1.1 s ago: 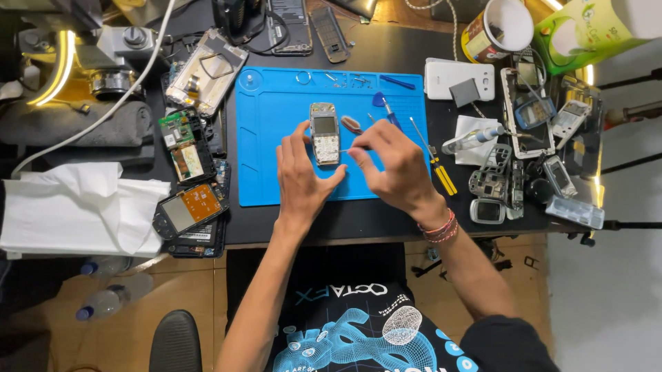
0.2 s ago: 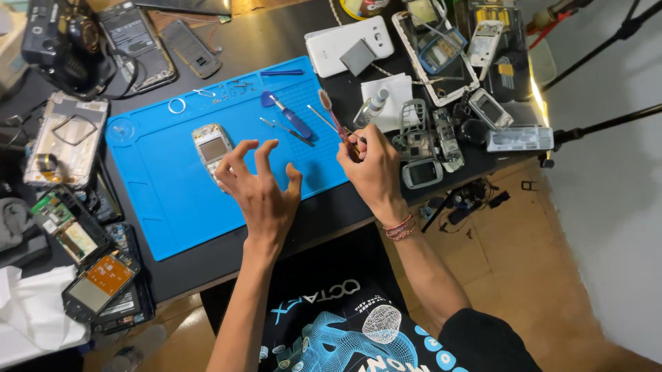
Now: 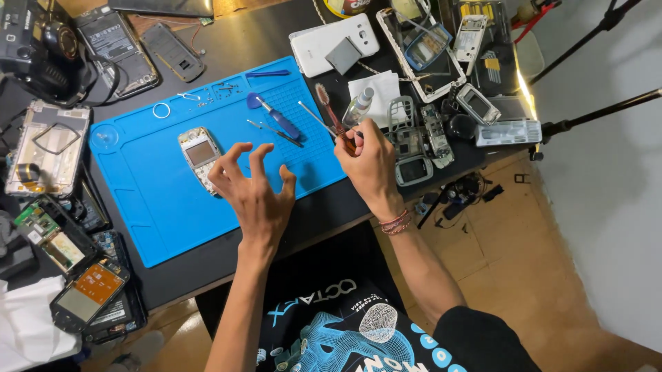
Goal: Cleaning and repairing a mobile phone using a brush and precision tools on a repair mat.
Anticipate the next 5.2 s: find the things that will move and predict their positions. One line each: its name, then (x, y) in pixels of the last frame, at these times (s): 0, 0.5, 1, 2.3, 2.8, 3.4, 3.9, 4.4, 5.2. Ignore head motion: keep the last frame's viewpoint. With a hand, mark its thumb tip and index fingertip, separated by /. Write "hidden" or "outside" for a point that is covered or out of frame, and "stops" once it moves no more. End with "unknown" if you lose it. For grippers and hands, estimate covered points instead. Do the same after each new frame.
red toothbrush: (335, 120) (334, 115) (312, 139) stops
thin metal precision tool: hidden hidden (228, 167) (182, 185) hidden hidden hidden hidden hidden
left hand: (276, 172)/(270, 150) (239, 178)/(231, 161) (220, 195)/(166, 175) (214, 195)/(160, 180) (214, 195)/(156, 182) (203, 194)/(157, 183) (208, 198)/(156, 183) (210, 203)/(156, 183) (211, 198)/(156, 184)
right hand: (340, 138)/(357, 145) (337, 136)/(353, 142) (245, 165)/(246, 174) (181, 183)/(176, 184) (175, 192)/(160, 190) (170, 188)/(166, 201) (167, 192)/(164, 201) (163, 205)/(163, 203) (168, 201)/(161, 205)

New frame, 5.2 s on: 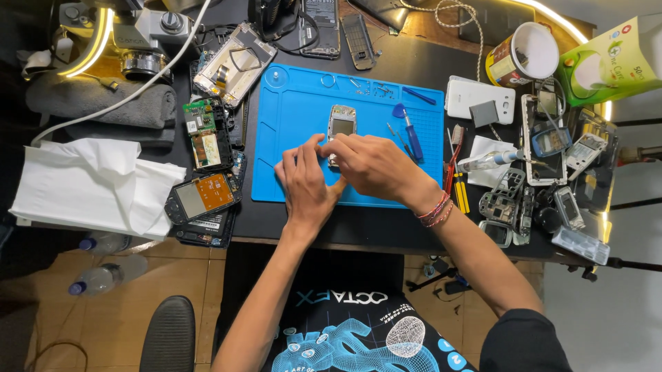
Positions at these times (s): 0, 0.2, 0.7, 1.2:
left hand: (344, 171)/(322, 138) (347, 173)/(324, 141) (318, 181)/(323, 144) (312, 187)/(318, 143)
right hand: (336, 156)/(330, 157) (349, 159)/(346, 157) (366, 163)/(374, 167) (334, 158)/(337, 160)

